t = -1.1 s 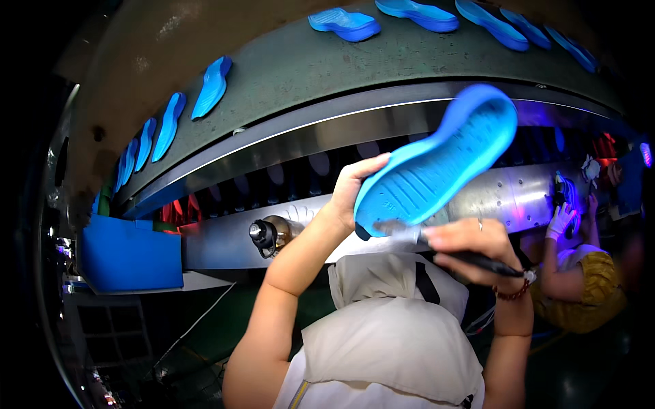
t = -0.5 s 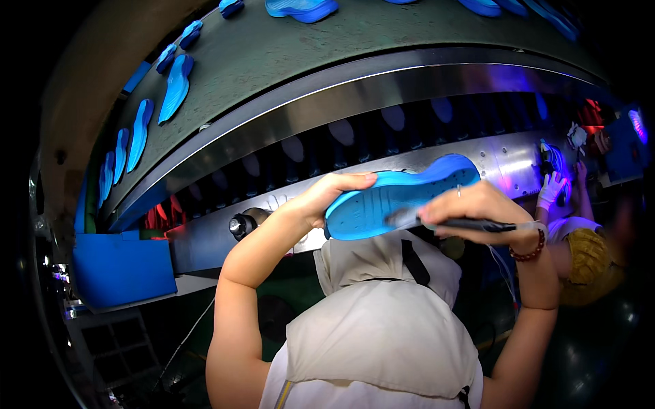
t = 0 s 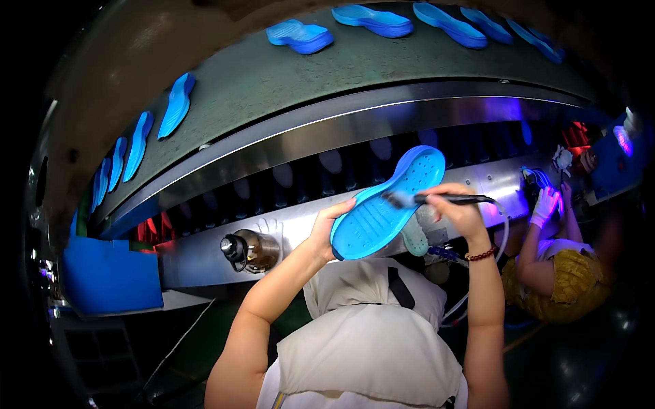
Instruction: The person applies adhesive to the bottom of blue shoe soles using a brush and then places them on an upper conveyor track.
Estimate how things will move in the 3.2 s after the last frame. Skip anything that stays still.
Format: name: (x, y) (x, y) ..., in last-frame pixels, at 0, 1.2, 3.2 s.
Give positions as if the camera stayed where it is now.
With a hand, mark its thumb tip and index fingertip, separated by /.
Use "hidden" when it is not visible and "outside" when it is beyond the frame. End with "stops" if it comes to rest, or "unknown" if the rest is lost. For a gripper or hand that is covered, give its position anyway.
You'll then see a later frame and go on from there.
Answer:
black-handled glue brush: (438, 199) (441, 205) (422, 207)
blue shoe sole: (300, 36) hidden (368, 223)
left hand: (356, 196)/(381, 195) (317, 28)/(304, 26) (327, 198)/(384, 198)
right hand: (431, 199)/(425, 195) (438, 201)/(432, 193) (406, 212)/(402, 202)

